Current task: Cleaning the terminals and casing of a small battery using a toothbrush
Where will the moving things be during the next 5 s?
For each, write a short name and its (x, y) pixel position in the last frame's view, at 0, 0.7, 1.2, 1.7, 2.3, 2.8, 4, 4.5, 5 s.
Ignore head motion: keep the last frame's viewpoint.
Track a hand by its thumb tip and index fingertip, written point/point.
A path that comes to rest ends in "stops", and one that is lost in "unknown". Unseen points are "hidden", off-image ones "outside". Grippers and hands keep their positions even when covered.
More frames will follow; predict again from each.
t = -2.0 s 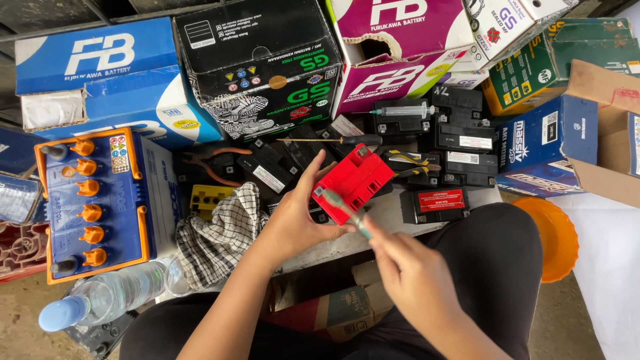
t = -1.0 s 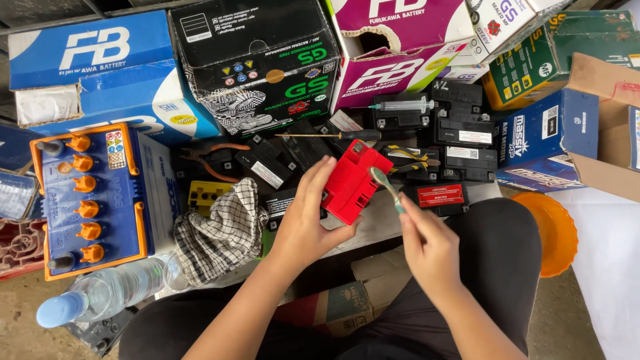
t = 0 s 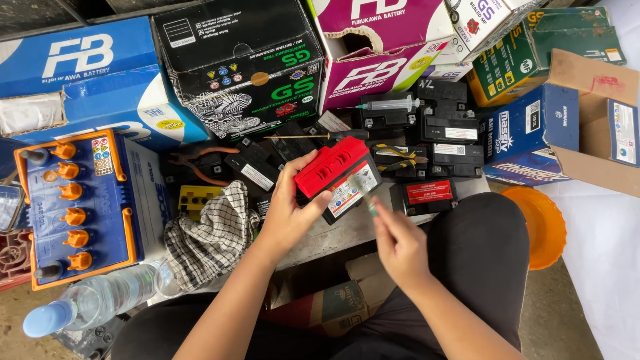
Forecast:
small black battery with red top: (339, 180) (331, 171) (330, 170) (347, 184) stops
green and white toothbrush: (370, 202) (349, 220) (376, 194) (375, 202) (386, 187) (363, 191) (344, 202) (338, 200) (354, 202)
left hand: (333, 195)/(315, 155) (307, 173)/(305, 157) (309, 175)/(305, 157) (328, 178)/(326, 158) (357, 222)/(311, 150) (354, 218)/(305, 147) (347, 217)/(290, 146) (352, 215)/(288, 145) (355, 218)/(290, 146)
right hand: (375, 221)/(373, 204) (364, 237)/(358, 219) (384, 218)/(384, 198) (382, 222)/(380, 205) (397, 214)/(395, 200) (382, 224)/(374, 197) (364, 239)/(357, 208) (359, 229)/(352, 205) (372, 236)/(367, 211)

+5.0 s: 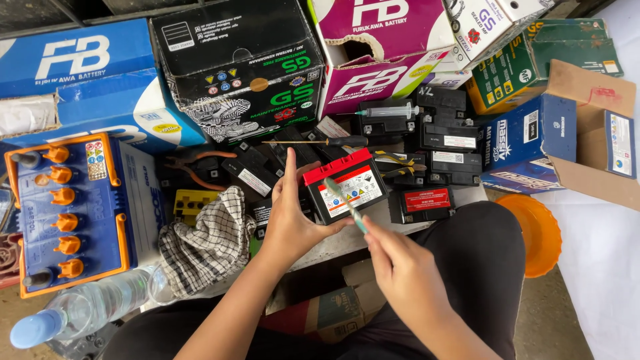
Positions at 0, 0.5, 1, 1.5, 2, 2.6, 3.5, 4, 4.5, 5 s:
green and white toothbrush: (351, 209) (372, 229) (379, 222) (352, 226) (386, 192) (365, 214) (371, 199) (343, 206) (354, 206) (357, 233)
left hand: (352, 225)/(287, 151) (352, 225)/(306, 153) (351, 225)/(307, 154) stops
right hand: (369, 244)/(364, 219) (387, 257)/(385, 237) (389, 254)/(390, 235) (372, 257)/(365, 236) (404, 219)/(400, 202) (386, 242)/(380, 222) (390, 235)/(383, 208) (365, 236)/(357, 212) (373, 234)/(369, 214) (377, 261)/(371, 241)

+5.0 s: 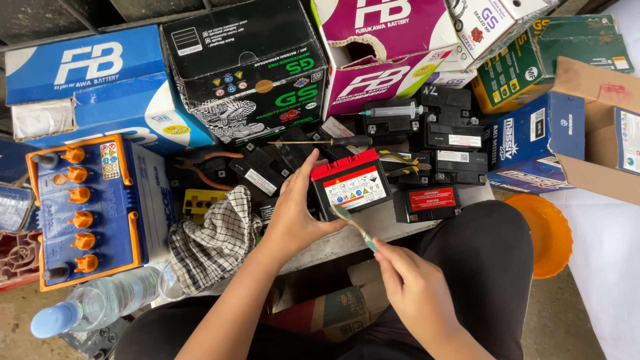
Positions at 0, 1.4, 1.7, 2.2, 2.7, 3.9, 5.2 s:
green and white toothbrush: (361, 232) (347, 193) (352, 187) (390, 175) (378, 185) (393, 206) (387, 189)
left hand: (348, 224)/(316, 152) (354, 223)/(296, 146) (354, 223)/(296, 146) (354, 223)/(299, 146) (354, 224)/(301, 146) (374, 216)/(354, 159) (358, 216)/(311, 141)
right hand: (381, 260)/(375, 240) (363, 218)/(358, 199) (367, 213)/(364, 193) (405, 204)/(402, 185) (395, 214)/(392, 194) (399, 225)/(396, 211) (404, 218)/(399, 200)

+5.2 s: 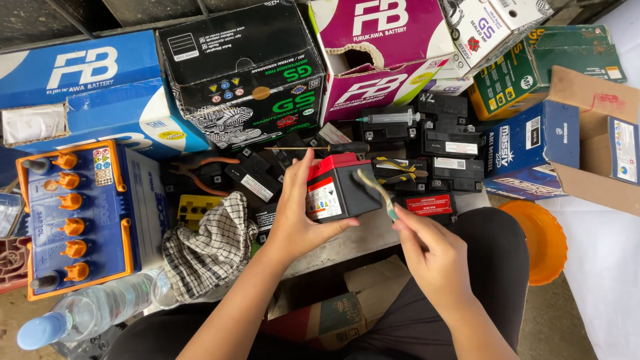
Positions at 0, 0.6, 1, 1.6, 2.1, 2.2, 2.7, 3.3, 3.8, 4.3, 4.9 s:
green and white toothbrush: (385, 198) (360, 199) (339, 202) (353, 195) (347, 228) (372, 203) (364, 218) (371, 215) (364, 202) (353, 201) (347, 192)
left hand: (356, 225)/(308, 150) (349, 232)/(302, 169) (350, 220)/(303, 176) (356, 224)/(305, 177) (354, 224)/(305, 177) (357, 226)/(308, 176) (357, 225)/(298, 169) (361, 229)/(305, 170) (349, 233)/(304, 176) (350, 238)/(306, 175) (350, 238)/(306, 177)
right hand: (402, 227)/(397, 209) (385, 235)/(373, 207) (370, 250)/(348, 212) (381, 241)/(364, 206) (383, 260)/(357, 232) (402, 247)/(386, 215) (399, 253)/(380, 226) (394, 250)/(381, 222) (393, 243)/(374, 210) (385, 248)/(362, 206) (381, 241)/(356, 200)

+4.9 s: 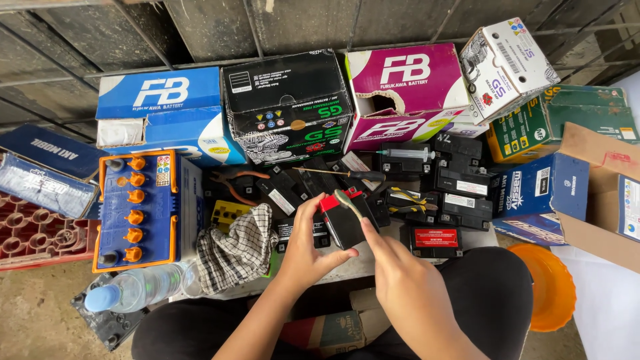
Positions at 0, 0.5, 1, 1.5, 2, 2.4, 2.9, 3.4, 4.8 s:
green and white toothbrush: (357, 214) (351, 211) (355, 211) (380, 227) (370, 245) (370, 239) (401, 230) (371, 250) (366, 243)
right hand: (382, 260)/(365, 222) (374, 259)/(359, 220) (381, 258)/(364, 218) (404, 270)/(390, 240) (394, 281)/(381, 254) (392, 278)/(379, 250) (413, 266)/(416, 236) (394, 276)/(384, 259) (381, 274)/(376, 249)

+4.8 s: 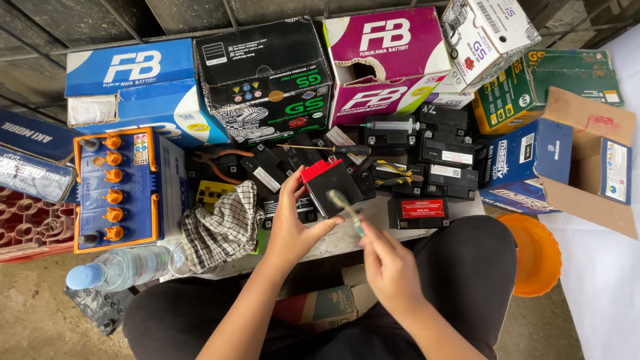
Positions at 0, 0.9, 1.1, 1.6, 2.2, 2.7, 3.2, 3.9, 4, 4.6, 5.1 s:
green and white toothbrush: (352, 214) (363, 207) (355, 195) (350, 210) (360, 207) (359, 207) (354, 212) (363, 203) (357, 192) (360, 194) (352, 217)
right hand: (368, 244)/(361, 220) (384, 236)/(374, 209) (378, 231)/(363, 197) (380, 243)/(360, 212) (387, 241)/(371, 211) (387, 243)/(371, 212) (384, 249)/(368, 217) (388, 239)/(374, 206) (383, 230)/(368, 196) (386, 232)/(371, 198) (381, 256)/(364, 222)

